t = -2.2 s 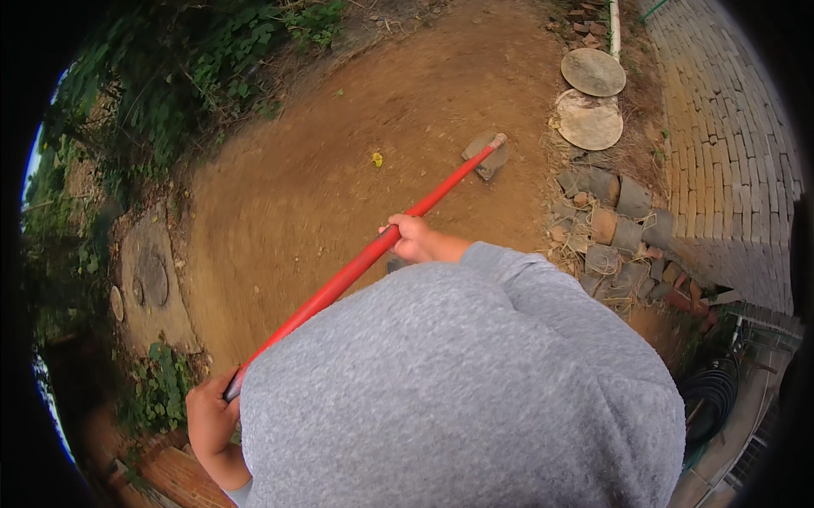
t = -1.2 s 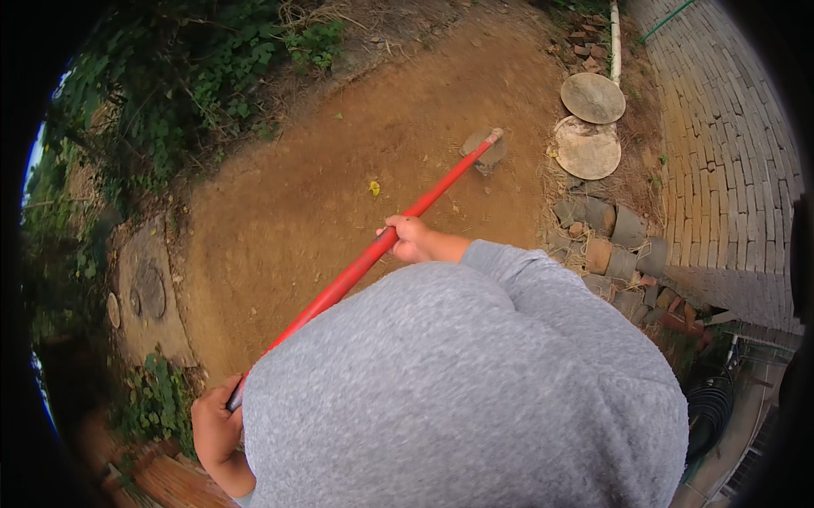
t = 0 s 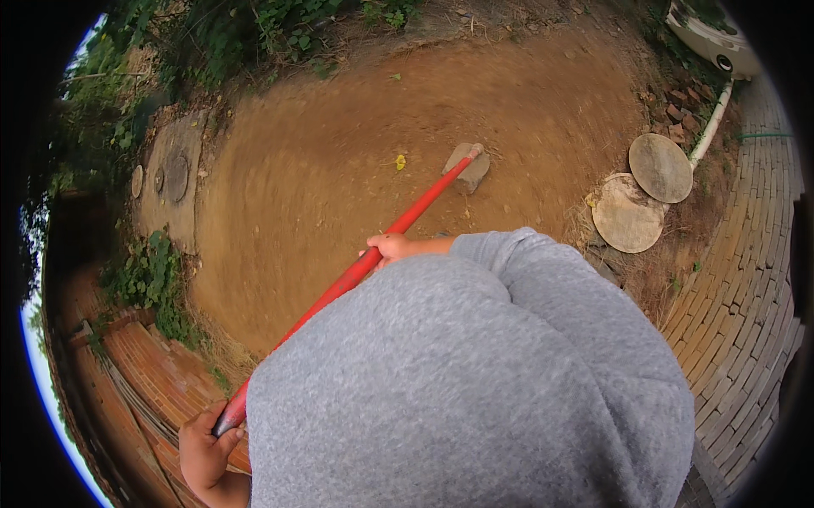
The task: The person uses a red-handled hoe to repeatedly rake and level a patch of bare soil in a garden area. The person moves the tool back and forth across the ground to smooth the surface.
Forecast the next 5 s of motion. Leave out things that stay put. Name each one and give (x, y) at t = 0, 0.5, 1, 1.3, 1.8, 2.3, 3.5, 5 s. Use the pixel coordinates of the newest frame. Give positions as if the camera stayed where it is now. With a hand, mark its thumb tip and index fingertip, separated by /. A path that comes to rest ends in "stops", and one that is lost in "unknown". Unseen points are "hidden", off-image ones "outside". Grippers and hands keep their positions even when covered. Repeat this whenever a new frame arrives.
red-handled hoe: (365, 264) (382, 244) (395, 247) (428, 224) (411, 250) (426, 256) (456, 253) (520, 227)
left hand: (246, 433)/(227, 405) (249, 412)/(233, 384) (231, 392)/(221, 363) (259, 351)/(256, 326) (234, 373)/(227, 342) (246, 352)/(244, 327) (271, 350)/(271, 328) (308, 314)/(318, 276)
right hand: (363, 240)/(365, 243) (386, 219)/(387, 222) (396, 222)/(398, 223) (434, 195)/(437, 196) (415, 224)/(417, 224) (435, 228)/(436, 228) (464, 217)/(465, 217) (508, 200)/(506, 200)

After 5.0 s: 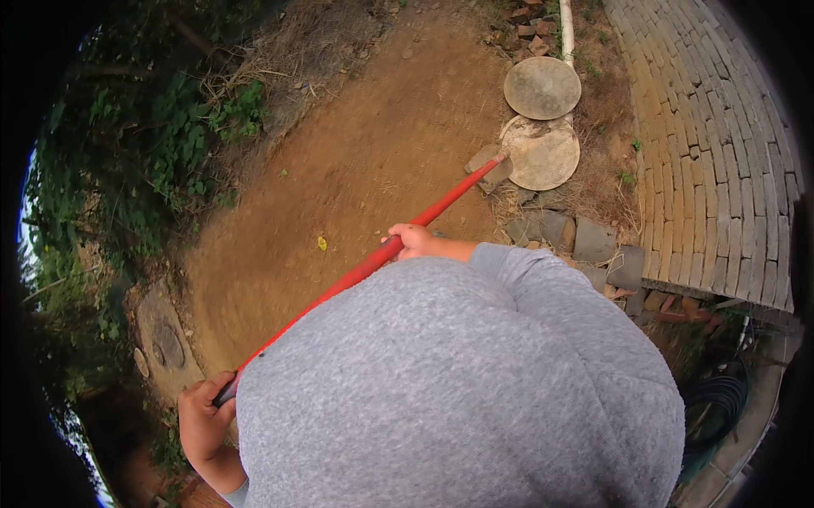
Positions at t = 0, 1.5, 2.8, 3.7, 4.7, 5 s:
red-handled hoe: (384, 253) (400, 204) (383, 165) (403, 98) (446, 94) (448, 79)
left hand: (238, 403)/(229, 376) (242, 360)/(230, 320) (256, 297)/(251, 273) (265, 196)/(251, 180) (337, 122)/(321, 111) (330, 124)/(313, 119)
right hand: (387, 229)/(388, 230) (393, 200)/(396, 200) (392, 158)/(395, 161) (395, 117)/(397, 121) (423, 116)/(423, 123) (431, 97)/(433, 102)

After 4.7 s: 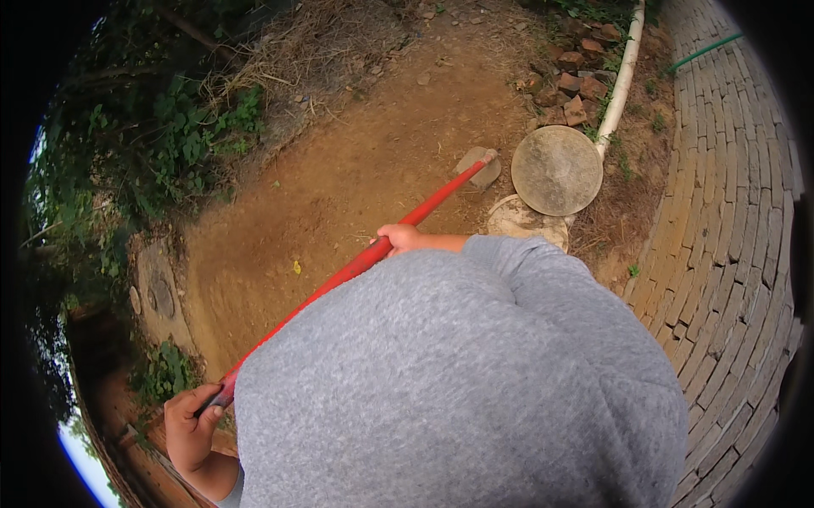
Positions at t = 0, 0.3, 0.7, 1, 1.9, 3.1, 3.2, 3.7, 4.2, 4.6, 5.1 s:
red-handled hoe: (373, 254) (378, 240) (360, 256) (366, 234) (362, 223) (307, 236) (305, 239) (302, 243) (319, 218) (386, 125) (416, 109)
left hand: (222, 407)/(214, 389) (222, 395)/(214, 377) (191, 394)/(182, 371) (199, 379)/(192, 356) (217, 357)/(213, 337) (201, 378)/(198, 362) (199, 385)/(198, 372) (200, 395)/(199, 384) (176, 377)/(177, 366) (222, 282)/(216, 255) (232, 226)/(231, 219)
right hand: (373, 230)/(375, 232) (383, 215)/(385, 218) (367, 233)/(365, 241) (376, 211)/(378, 215) (388, 198)/(388, 202) (330, 210)/(333, 213) (326, 217)/(329, 220) (327, 223)/(329, 225) (335, 212)/(337, 216) (392, 129)/(394, 134) (407, 126)/(406, 132)

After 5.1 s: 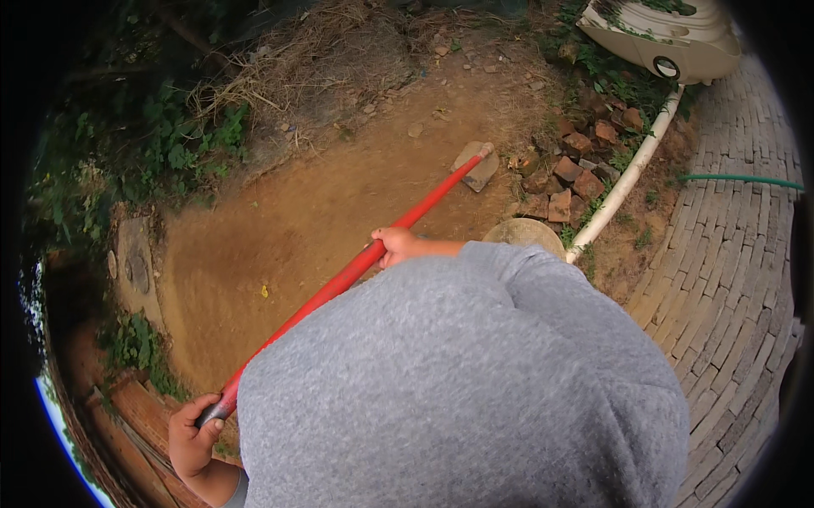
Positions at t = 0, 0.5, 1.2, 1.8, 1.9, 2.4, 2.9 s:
red-handled hoe: (369, 257) (382, 257) (356, 244) (361, 224) (368, 208) (393, 183) (413, 201)
left hand: (222, 420)/(216, 400) (234, 408)/(226, 385) (246, 394)/(243, 375) (248, 388)/(245, 371) (260, 380)/(255, 362) (338, 376)/(310, 348) (403, 347)/(363, 347)
right hand: (369, 233)/(368, 237) (386, 233)/(386, 237) (373, 214)/(373, 218) (373, 210)/(376, 216) (374, 199)/(376, 207) (399, 182)/(406, 188) (419, 177)/(428, 180)

